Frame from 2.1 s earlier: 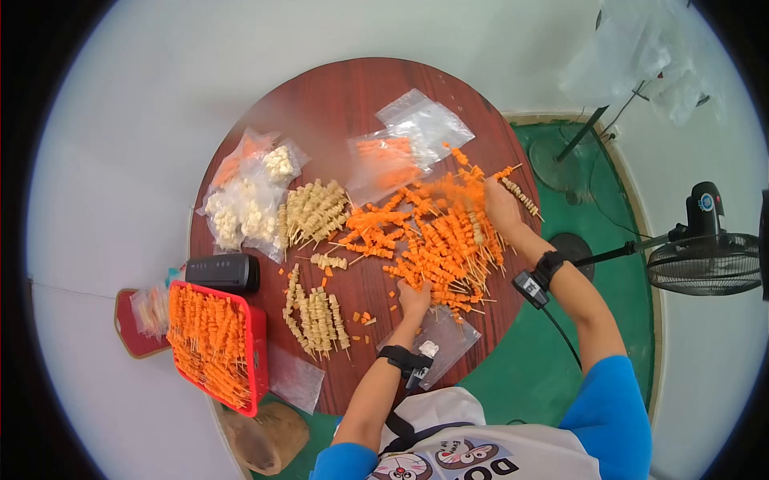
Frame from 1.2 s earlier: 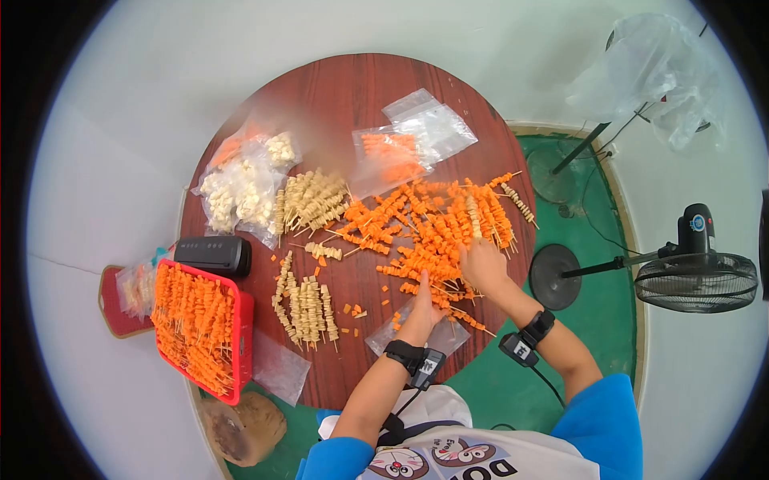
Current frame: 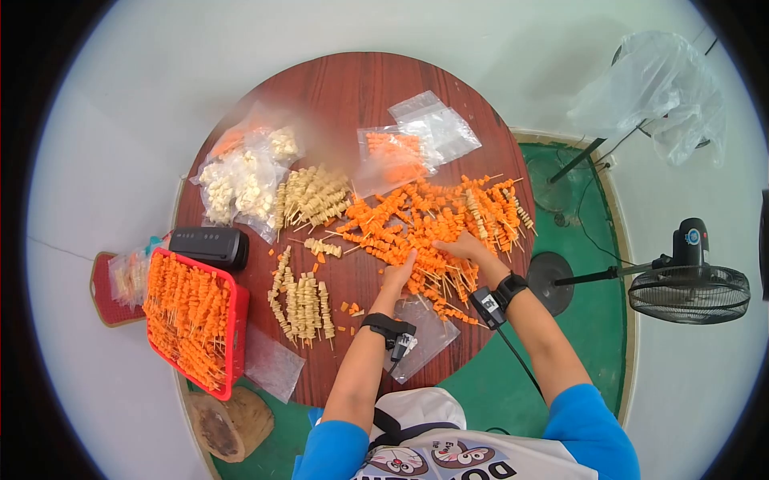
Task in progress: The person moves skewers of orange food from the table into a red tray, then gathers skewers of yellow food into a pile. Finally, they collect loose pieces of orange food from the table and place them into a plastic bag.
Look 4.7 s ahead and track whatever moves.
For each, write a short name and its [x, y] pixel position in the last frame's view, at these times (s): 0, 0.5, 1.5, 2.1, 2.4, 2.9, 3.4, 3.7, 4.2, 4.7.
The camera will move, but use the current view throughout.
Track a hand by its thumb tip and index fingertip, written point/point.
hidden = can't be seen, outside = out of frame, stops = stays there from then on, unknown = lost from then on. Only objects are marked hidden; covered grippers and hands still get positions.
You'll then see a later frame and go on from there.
large bunch of orange skewers: [430, 256] [423, 248] [350, 280] [150, 341] [128, 326] [158, 300] [149, 313] [156, 313] [159, 312] [156, 306]
left hand: [417, 249]/[401, 274] [409, 247]/[405, 260] [351, 297]/[337, 277] [152, 335]/[159, 313] [124, 317]/[137, 301] [160, 291]/[157, 268] [147, 319]/[141, 305] [178, 332]/[169, 322] [174, 321]/[159, 306] [164, 314]/[158, 302]
right hand: [432, 245]/[457, 243] [428, 248]/[440, 246] [362, 299]/[366, 277] [162, 341]/[172, 319] [136, 324]/[148, 312] [154, 302]/[180, 305] [179, 318]/[192, 319] [182, 326]/[192, 334] [183, 315]/[195, 311] [183, 294]/[175, 290]

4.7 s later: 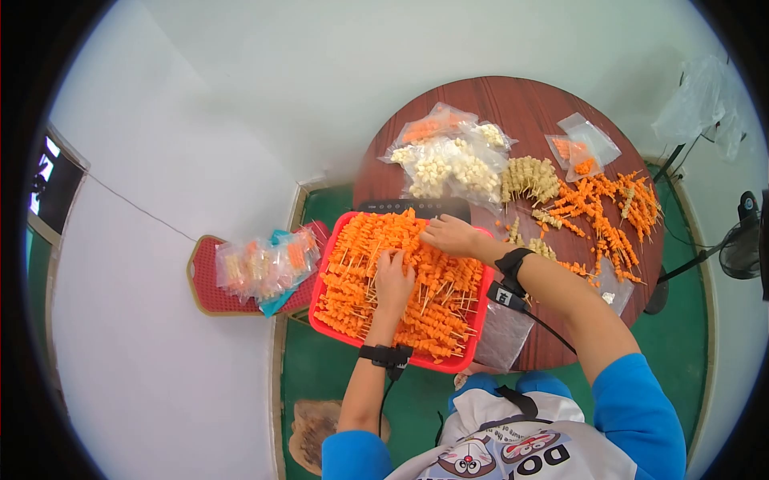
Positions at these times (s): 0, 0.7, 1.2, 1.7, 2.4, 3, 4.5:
large bunch of orange skewers: [413, 250] [413, 247] [414, 250] [415, 253] [417, 253] [430, 258] [430, 258]
single orange skewer: [572, 268] [572, 268] [572, 268] [572, 268] [572, 268] [572, 268] [588, 243]
left hand: [410, 264]/[400, 252] [405, 269]/[396, 245] [404, 264]/[391, 243] [379, 290]/[368, 285] [413, 274]/[414, 278] [453, 298]/[445, 290] [595, 260]/[593, 263]
right hand: [441, 243]/[433, 237] [435, 272]/[426, 269] [453, 213]/[454, 197] [447, 251]/[455, 242] [451, 259]/[469, 234] [510, 301]/[518, 283] [624, 250]/[632, 239]

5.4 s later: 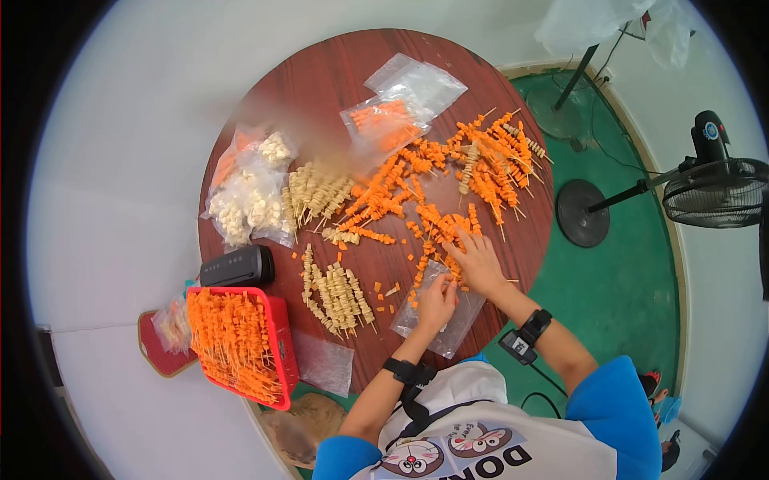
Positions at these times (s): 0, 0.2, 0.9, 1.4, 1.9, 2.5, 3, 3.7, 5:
small bunch of orange skewers: [443, 232] [447, 234] [447, 238] [442, 233] [440, 238] [399, 249] [435, 244] [405, 252] [231, 343]
single orange skewer: [419, 274] [426, 253] hidden hidden hidden hidden hidden hidden hidden
left hand: [452, 281]/[449, 280] [442, 269]/[435, 262] [427, 266]/[431, 252] [433, 241]/[417, 245] [434, 242]/[425, 245] [414, 250]/[408, 250] [442, 257]/[429, 249] [422, 260]/[410, 254] [216, 362]/[221, 346]
right hand: [462, 257]/[457, 241] [478, 259]/[476, 248] [472, 226]/[468, 215] [460, 242]/[463, 232] [442, 264]/[438, 250] [477, 239]/[489, 228] [457, 250]/[473, 224] [455, 234]/[474, 201] [228, 376]/[220, 349]

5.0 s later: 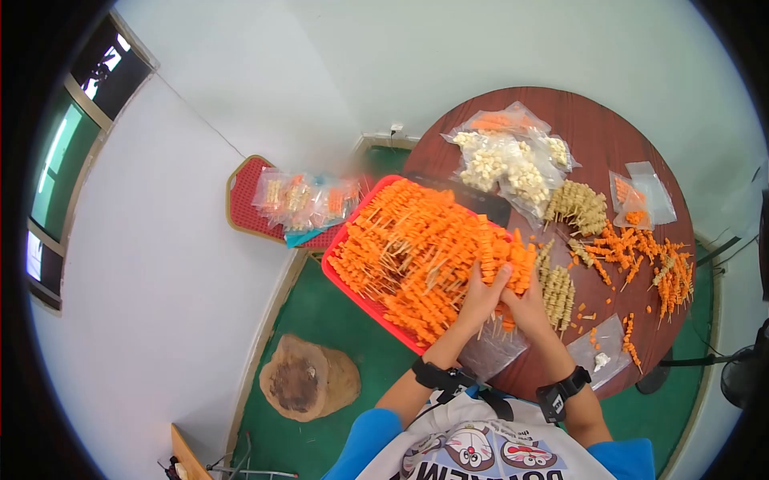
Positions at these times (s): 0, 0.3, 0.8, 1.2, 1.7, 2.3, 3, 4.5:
small bunch of orange skewers: [503, 260] [387, 246] [359, 249] [354, 254] [355, 257] [360, 259] stops
left hand: [506, 265]/[499, 255] [365, 251]/[366, 248] [342, 254]/[343, 266] [355, 263]/[341, 266] [348, 268]/[333, 270] [344, 267]/[333, 265] [365, 275]/[361, 263] [630, 249]/[626, 234]
right hand: [498, 288]/[510, 256] [368, 268]/[373, 241] [355, 262]/[353, 234] [333, 246]/[328, 227] [337, 252]/[332, 243] [383, 240]/[381, 234] [627, 368]/[630, 363] [646, 294]/[647, 297]

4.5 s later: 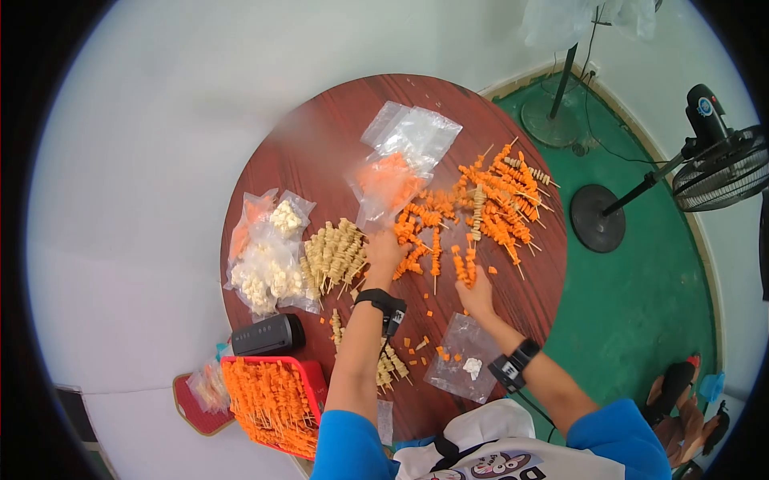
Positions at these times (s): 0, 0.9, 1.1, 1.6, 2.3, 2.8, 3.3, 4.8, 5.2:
medium bunch of orange skewers: [410, 235] [383, 264] [377, 280] [362, 335] [261, 433] [221, 405] [225, 400] [240, 389] [237, 390]
left hand: [405, 248]/[389, 236] [384, 290]/[381, 284] [373, 307]/[373, 300] [369, 369]/[362, 358] [261, 447]/[269, 439] [221, 406]/[224, 399] [229, 392]/[231, 387] [223, 382]/[222, 376] [212, 377]/[219, 372]
right hand: [458, 280]/[467, 275] [407, 254]/[413, 239] [405, 254]/[404, 244] [362, 365]/[361, 352] [263, 442]/[263, 431] [222, 402]/[229, 398] [226, 406]/[234, 403] outside/[375, 474] [398, 479]/[402, 475]

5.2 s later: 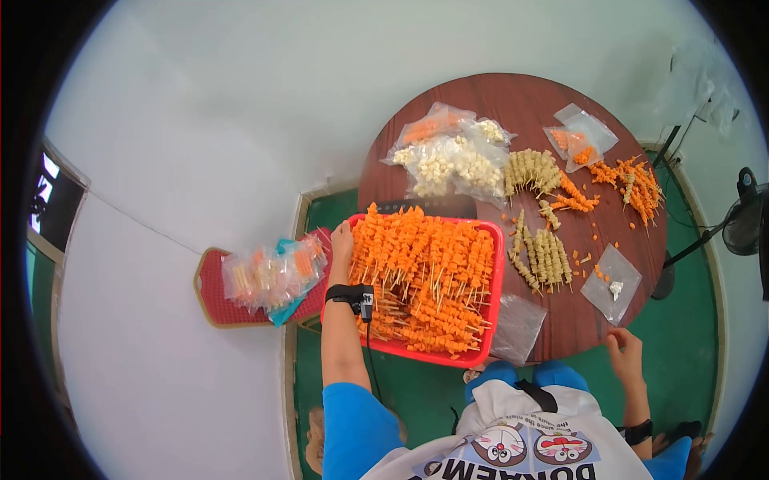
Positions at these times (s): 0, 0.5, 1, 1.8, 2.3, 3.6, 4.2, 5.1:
few orange skewers: [573, 197] [573, 197] [573, 197] [576, 196] [610, 220] [624, 233] stops
left hand: [346, 221]/[351, 224] [373, 208]/[376, 204] [488, 236]/[487, 232] [610, 276]/[603, 273] [578, 219]/[579, 205] [616, 241]/[615, 219] [605, 252]/[594, 227] [614, 246]/[611, 222]
right hand: [612, 337]/[611, 335] [625, 365]/[626, 364] [609, 265]/[610, 265] [584, 204]/[579, 181] [617, 234]/[610, 207] [635, 230]/[634, 226] [629, 218]/[623, 213] [633, 222]/[627, 221]

